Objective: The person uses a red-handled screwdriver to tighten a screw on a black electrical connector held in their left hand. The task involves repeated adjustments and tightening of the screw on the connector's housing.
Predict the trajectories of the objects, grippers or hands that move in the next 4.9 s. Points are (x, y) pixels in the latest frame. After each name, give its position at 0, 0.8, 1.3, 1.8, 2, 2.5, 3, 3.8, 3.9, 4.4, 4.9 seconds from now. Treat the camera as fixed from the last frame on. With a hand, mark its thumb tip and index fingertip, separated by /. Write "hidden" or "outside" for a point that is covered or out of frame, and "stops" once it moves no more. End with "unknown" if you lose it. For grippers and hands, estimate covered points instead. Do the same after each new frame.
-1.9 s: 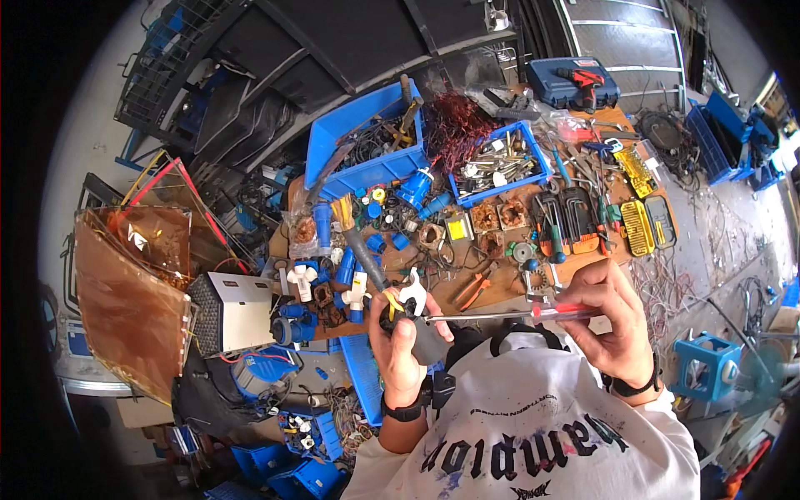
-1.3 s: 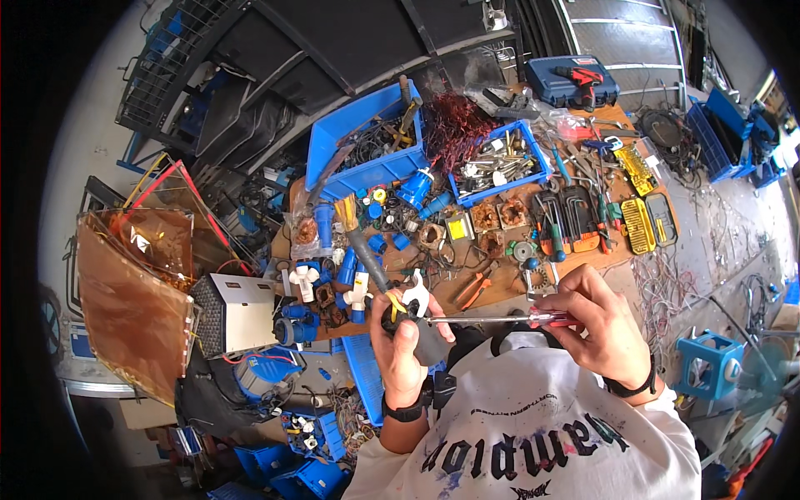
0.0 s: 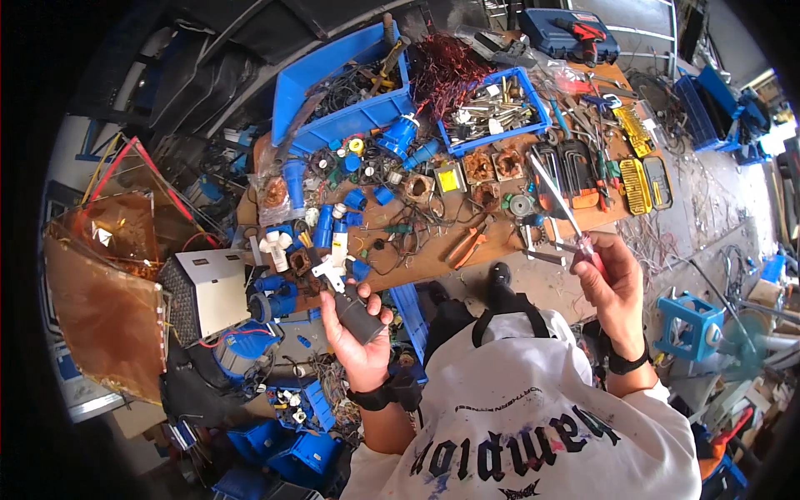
black electrical connector with cable stub and white clamp: (351, 310) (286, 294) (249, 309) (232, 334) (233, 334) (232, 325) (239, 322) (249, 322) (256, 316) (283, 303) (304, 312)
red-handled screwdriver: (574, 225) (484, 317) (335, 336) (307, 358) (306, 359) (310, 363) (305, 361) (317, 358) (323, 357) (337, 337) (363, 335)
left hand: (320, 297)/(349, 284) (265, 279)/(287, 274) (221, 291)/(251, 278) (209, 328)/(237, 297) (213, 339)/(240, 295) (235, 345)/(243, 302) (241, 333)/(248, 297) (255, 329)/(256, 302) (258, 325)/(265, 298) (291, 303)/(287, 294) (312, 310)/(311, 303)
right hand: (577, 266)/(580, 242) (455, 335)/(469, 330) (348, 370)/(355, 352) (322, 382)/(322, 359) (322, 386)/(322, 361) (322, 385)/(329, 377) (325, 391)/(321, 366) (329, 380)/(336, 367) (332, 375)/(335, 364) (347, 356)/(353, 339) (381, 360)/(374, 329)

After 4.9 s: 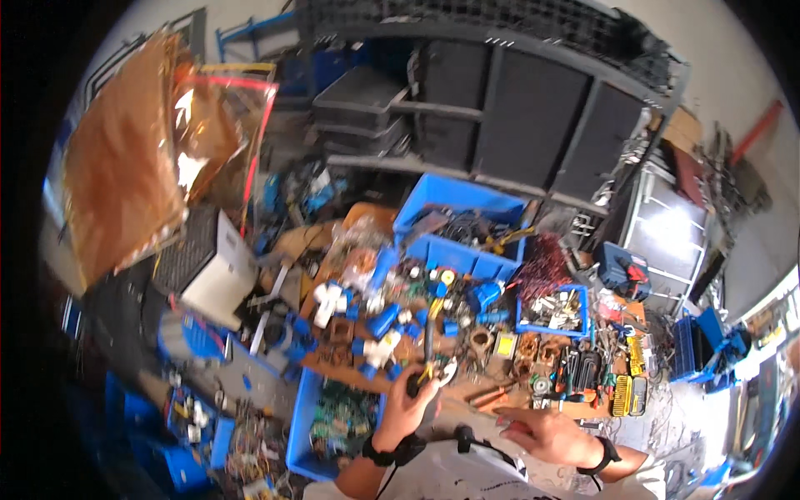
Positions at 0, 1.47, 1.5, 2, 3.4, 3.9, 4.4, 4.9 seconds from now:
black electrical connector with cable stub and white clamp: (422, 381) (494, 464) (495, 463) (495, 460) (510, 451) (505, 453) (502, 456) (502, 460)
red-handled screwdriver: (494, 416) (577, 456) (579, 455) (588, 456) (596, 442) (596, 439) (594, 447) (595, 450)
left hand: (436, 383)/(433, 378) (476, 453)/(489, 432) (475, 452)/(490, 431) (473, 451)/(490, 427) (490, 448)/(502, 424) (486, 450)/(496, 424) (482, 454)/(494, 428) (482, 460)/(493, 430)
right hand: (506, 436)/(503, 415) (608, 472)/(624, 444) (609, 471)/(626, 444) (618, 473)/(636, 453) (633, 467)/(646, 446) (639, 456)/(640, 434) (633, 456)/(644, 442) (635, 465)/(648, 447)

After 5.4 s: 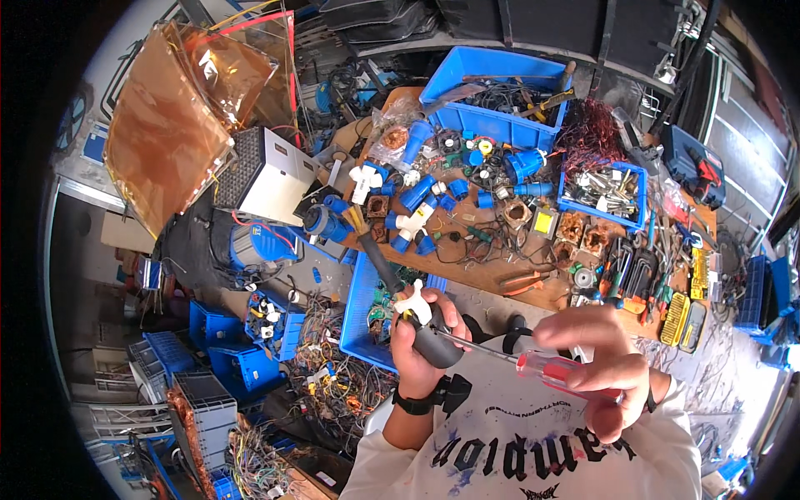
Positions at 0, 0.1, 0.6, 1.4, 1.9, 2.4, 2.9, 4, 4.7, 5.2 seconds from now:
black electrical connector with cable stub and white clamp: (429, 336) (427, 334) (386, 330) (363, 335) (364, 336) (367, 336) (372, 332) (367, 327) (370, 332) (371, 334)
red-handled screwdriver: (515, 361) (511, 356) (486, 344) (477, 354) (478, 351) (482, 347) (487, 342) (483, 344) (485, 348) (487, 351)
left hand: (392, 326)/(431, 299) (390, 323)/(428, 298) (363, 335)/(379, 298) (358, 353)/(359, 307) (362, 354)/(359, 308) (365, 355)/(364, 308) (374, 352)/(372, 302) (366, 347)/(370, 298) (369, 352)/(373, 303) (370, 355)/(375, 303)
right hand: (603, 462)/(560, 378) (590, 453)/(560, 374) (544, 373)/(532, 338) (518, 381)/(518, 349) (519, 366)/(519, 345) (524, 364)/(514, 340) (521, 363)/(516, 333) (512, 363)/(507, 331) (513, 370)/(510, 337) (516, 369)/(511, 342)

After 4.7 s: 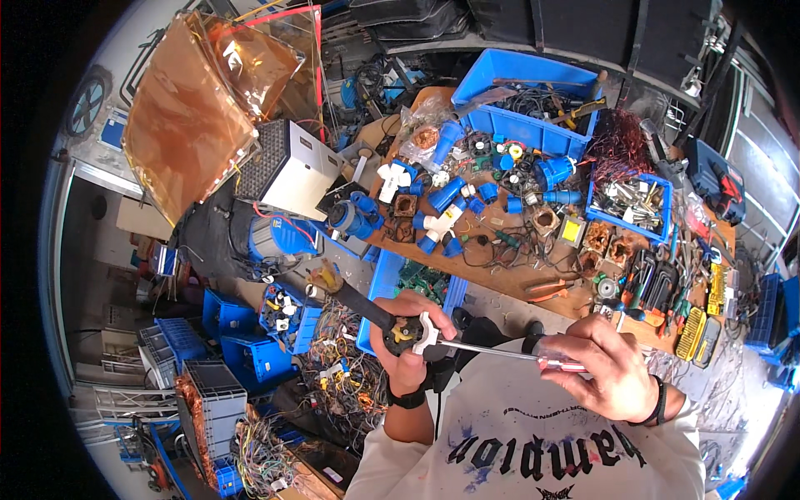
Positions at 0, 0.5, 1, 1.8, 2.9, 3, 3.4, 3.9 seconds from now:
black electrical connector with cable stub and white clamp: (414, 337) (415, 339) (413, 339) (420, 335) (442, 319) (440, 317) (438, 317) (437, 324)
red-handled screwdriver: (526, 356) (529, 359) (527, 357) (530, 352) (548, 335) stops
left hand: (415, 358)/(416, 307) (416, 361)/(418, 307) (412, 360)/(415, 308) (416, 346)/(419, 302) (436, 310)/(437, 277) (436, 309)/(436, 278) (426, 306)/(438, 280) (430, 312)/(436, 290)
right hand: (551, 378)/(553, 346) (554, 378)/(554, 351) (556, 377)/(551, 345) (566, 367)/(559, 344) (585, 352)/(572, 325) (583, 348)/(570, 322) (581, 353)/(581, 328) (600, 345)/(603, 324)

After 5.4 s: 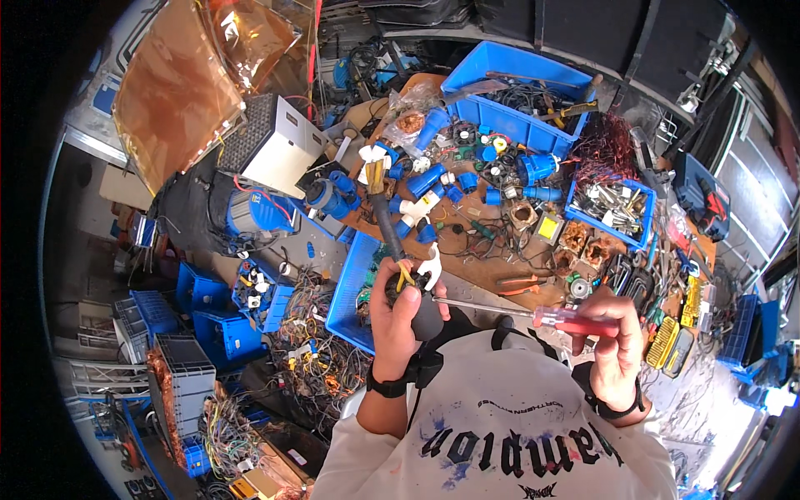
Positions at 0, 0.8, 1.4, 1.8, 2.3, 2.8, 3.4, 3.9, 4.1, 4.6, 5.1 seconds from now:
black electrical connector with cable stub and white clamp: (416, 301) (420, 304) (414, 311) (417, 315) (414, 316) (417, 314) (420, 312) (420, 314) (419, 317) (422, 319) (422, 282)
red-handled screwdriver: (525, 314) (533, 316) (526, 321) (527, 324) (524, 330) (526, 336) (528, 333) (527, 337) (526, 337) (526, 335) (545, 255)
left hand: (411, 287)/(420, 268) (416, 290)/(422, 270) (413, 301)/(414, 283) (414, 306)/(420, 281) (417, 307)/(415, 289) unknown
right hand: (584, 345)/(590, 311) (598, 343)/(615, 310) (592, 325)/(582, 318) (586, 342)/(581, 311) (555, 351)/(568, 319) (555, 356)/(565, 337) (556, 355)/(563, 328) (550, 357)/(552, 333) (552, 357)/(553, 331) (541, 364)/(547, 333) (549, 284)/(550, 272)

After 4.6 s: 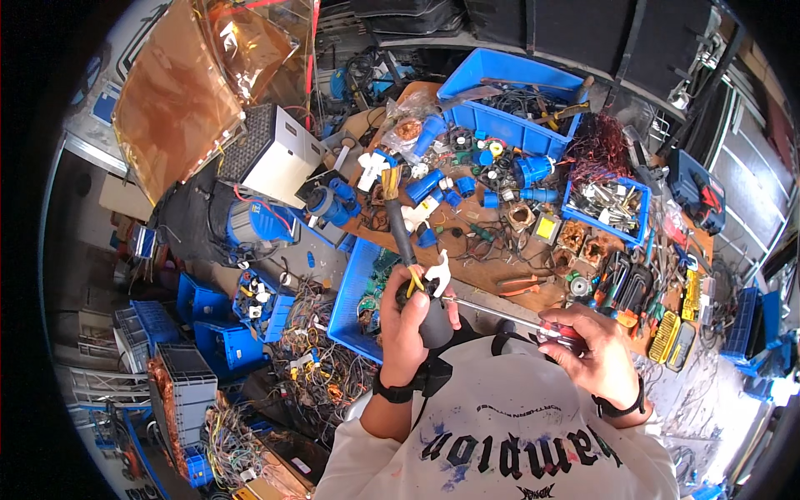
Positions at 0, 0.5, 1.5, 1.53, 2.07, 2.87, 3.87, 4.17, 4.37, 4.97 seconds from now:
black electrical connector with cable stub and white clamp: (426, 310) (425, 277) (393, 199) (395, 199) (401, 202) (402, 204) (388, 204) (391, 201) (395, 199) (399, 211)
red-handled screwdriver: (529, 324) (544, 249) (500, 187) (498, 183) (486, 152) (493, 171) (500, 167) (479, 157) (503, 162) (509, 175)
left hand: (421, 295)/(428, 275) (400, 250)/(434, 250) (385, 165)/(426, 187) (386, 165)/(428, 188) (399, 177)/(444, 198) (401, 189)/(431, 192) (421, 236)/(406, 177) (420, 234)/(409, 176) (424, 233)/(415, 172) (428, 247)/(422, 184)
right hand: (545, 352)/(549, 321) (550, 277)/(550, 266) (454, 214)/(466, 205) (448, 208)/(462, 196) (422, 182)/(450, 174) (427, 194)/(455, 171) (400, 197)/(434, 183) (403, 188)/(439, 193) (410, 184)/(449, 195) (416, 198)/(458, 211)

